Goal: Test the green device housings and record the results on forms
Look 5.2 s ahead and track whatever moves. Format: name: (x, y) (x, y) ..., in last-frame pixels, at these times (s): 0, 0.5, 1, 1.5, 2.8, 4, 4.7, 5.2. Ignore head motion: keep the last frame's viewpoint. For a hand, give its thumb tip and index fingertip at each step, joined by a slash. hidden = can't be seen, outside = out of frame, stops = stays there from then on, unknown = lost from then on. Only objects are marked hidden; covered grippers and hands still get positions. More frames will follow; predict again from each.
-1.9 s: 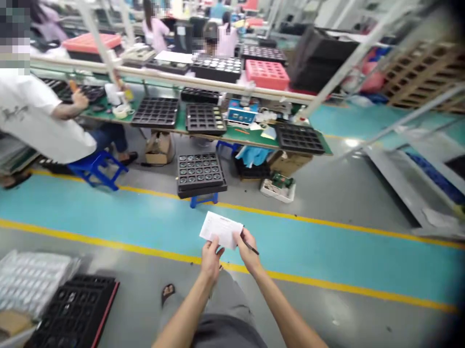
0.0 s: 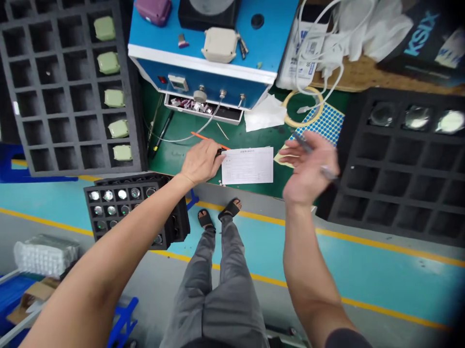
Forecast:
long black pen: (315, 158) (264, 186) (267, 183) (294, 155) (282, 160) (280, 160) (284, 158) (275, 158)
black pen cap: (219, 152) (222, 150) (210, 139) (225, 148) (226, 143) stops
left hand: (225, 157)/(218, 154) (225, 154)/(222, 147) (217, 142)/(212, 140) (230, 157)/(224, 150) (233, 157)/(226, 145) stops
right hand: (323, 156)/(302, 138) (255, 182)/(252, 169) (262, 180)/(258, 167) (260, 153)/(256, 150) (252, 155)/(248, 158) (252, 156)/(247, 158) (255, 156)/(249, 155) (247, 157)/(244, 159)

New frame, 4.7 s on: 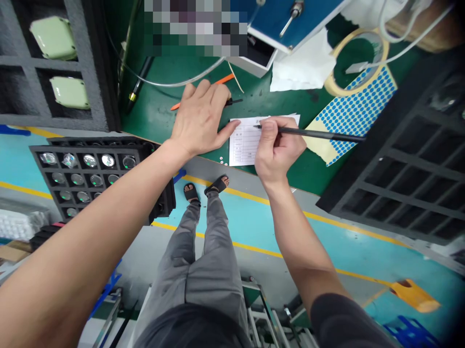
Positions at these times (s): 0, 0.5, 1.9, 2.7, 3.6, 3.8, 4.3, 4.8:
long black pen: (310, 133) (298, 133) (304, 134) (314, 134) (312, 136) (309, 137) (312, 137) (307, 139)
right hand: (271, 127)/(260, 125) (261, 127)/(252, 129) (264, 128)/(254, 131) (272, 128)/(260, 128) (272, 128)/(260, 128) (272, 128)/(260, 128) (271, 130)/(260, 129) (267, 133)/(256, 134)

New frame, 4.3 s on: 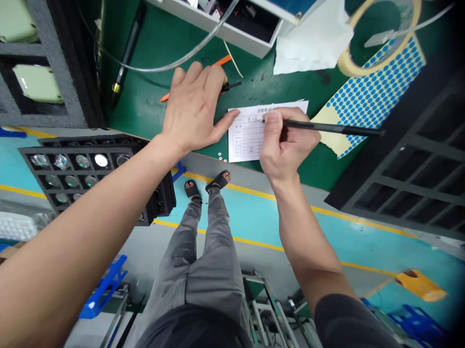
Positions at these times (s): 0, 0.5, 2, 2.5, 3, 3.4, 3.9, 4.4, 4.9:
long black pen: (323, 127) (316, 129) (317, 142) (315, 138) (328, 140) (324, 138) (321, 138) (332, 139) (328, 138)
right hand: (274, 120)/(261, 120) (270, 124)/(257, 126) (273, 130)/(261, 131) (270, 129)/(258, 133) (280, 126)/(267, 130) (279, 126)/(265, 128) (280, 126)/(266, 128) (287, 126)/(272, 127) (283, 124)/(269, 126)

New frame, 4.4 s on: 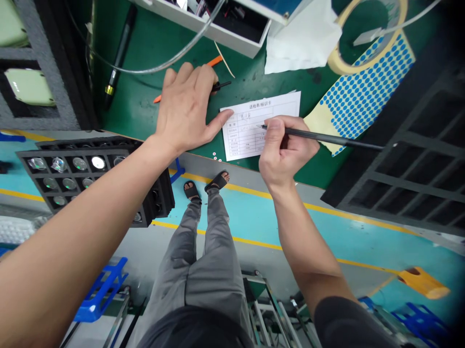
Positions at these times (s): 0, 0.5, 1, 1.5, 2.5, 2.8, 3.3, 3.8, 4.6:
long black pen: (323, 137) (319, 137) (322, 134) (318, 138) (310, 145) (308, 144) (311, 143) (315, 144) (315, 142)

